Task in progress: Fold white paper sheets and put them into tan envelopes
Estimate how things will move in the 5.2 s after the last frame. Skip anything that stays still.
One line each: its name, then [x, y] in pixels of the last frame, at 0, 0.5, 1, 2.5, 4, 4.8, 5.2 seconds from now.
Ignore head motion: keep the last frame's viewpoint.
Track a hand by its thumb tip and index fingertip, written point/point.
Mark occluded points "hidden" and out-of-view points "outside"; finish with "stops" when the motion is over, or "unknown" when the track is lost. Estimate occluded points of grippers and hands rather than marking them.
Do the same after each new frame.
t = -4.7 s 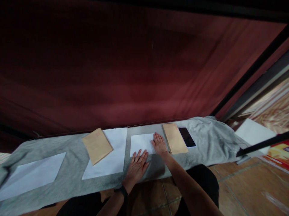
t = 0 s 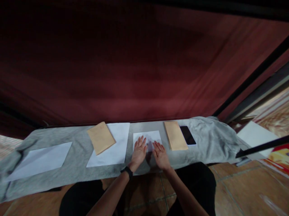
left hand: [145, 147]/[145, 139] [148, 142]/[148, 136] [148, 146]/[151, 140] [150, 158]/[151, 149] [149, 159]/[146, 148] [146, 150]/[145, 140] [148, 142]/[145, 135]
right hand: [154, 151]/[153, 145] [148, 159]/[146, 150] [149, 158]/[146, 150] [152, 140]/[154, 133] [149, 156]/[147, 148] stops

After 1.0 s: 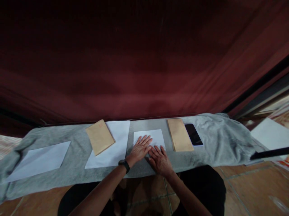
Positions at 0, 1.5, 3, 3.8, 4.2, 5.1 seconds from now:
left hand: [150, 147]/[152, 139] [151, 160]/[153, 149] [151, 161]/[148, 148] [147, 150]/[146, 140] [149, 142]/[146, 134] [146, 147]/[148, 138]
right hand: [150, 160]/[147, 151] [154, 139]/[156, 132] [151, 157]/[148, 148] [151, 157]/[149, 148] [150, 156]/[148, 148] [148, 147]/[147, 140]

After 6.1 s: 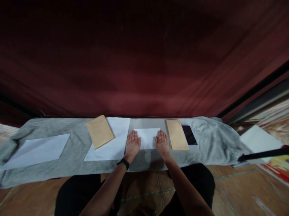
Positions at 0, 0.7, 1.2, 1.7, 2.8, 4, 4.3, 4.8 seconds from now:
folded white paper sheet: [147, 139] [147, 138] [148, 138] [146, 145] [148, 144] [149, 143] [149, 143] [144, 150]
right hand: [156, 137]/[159, 131] [153, 140]/[156, 133] [150, 148]/[151, 139] [148, 159]/[146, 148] [164, 146]/[160, 144] [154, 153]/[155, 144] [154, 152]/[155, 144] [151, 161]/[150, 150]

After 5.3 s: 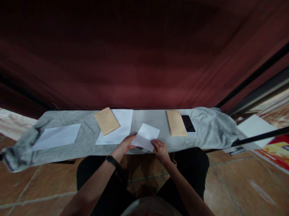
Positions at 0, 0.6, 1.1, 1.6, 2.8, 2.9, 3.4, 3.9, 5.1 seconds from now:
folded white paper sheet: [146, 137] [149, 132] [149, 133] [150, 133] [149, 133] [150, 133] [150, 131] [148, 125] [148, 125]
right hand: [155, 147]/[151, 142] [157, 140]/[156, 138] [154, 143]/[152, 134] [155, 142]/[157, 134] [157, 129]/[157, 128] [157, 130]/[157, 128] [156, 127]/[156, 127] [153, 121]/[153, 117] [149, 134]/[150, 127]

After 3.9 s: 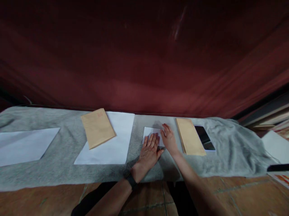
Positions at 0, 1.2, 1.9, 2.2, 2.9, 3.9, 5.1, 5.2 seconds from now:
left hand: [162, 151]/[159, 139] [155, 153]/[157, 142] [156, 158]/[153, 144] [156, 158]/[150, 144] [151, 153]/[152, 140] [150, 149]/[145, 137] [152, 143]/[152, 132] [151, 143]/[151, 132]
right hand: [161, 132]/[160, 126] [156, 150]/[156, 140] [156, 156]/[158, 143] [158, 157]/[161, 143] [157, 152]/[160, 139] [160, 151]/[166, 139] [156, 144]/[159, 135] [157, 144]/[160, 135]

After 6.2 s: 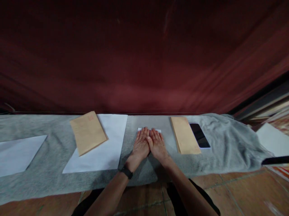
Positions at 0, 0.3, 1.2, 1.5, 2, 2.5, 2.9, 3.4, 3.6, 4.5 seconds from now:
left hand: [148, 141]/[149, 131] [145, 140]/[143, 130] [142, 137]/[144, 137] [139, 130]/[137, 126] [138, 137]/[141, 129] [145, 149]/[148, 136] [142, 147]/[137, 137] [146, 144]/[146, 133] [146, 142]/[148, 132] [142, 140]/[137, 131]
right hand: [149, 138]/[151, 131] [153, 139]/[157, 131] [160, 145]/[156, 136] [158, 136]/[158, 140] [160, 137]/[160, 132] [147, 147]/[147, 136] [152, 147]/[155, 135] [153, 139]/[152, 132] [148, 139]/[148, 132] [153, 141]/[157, 131]

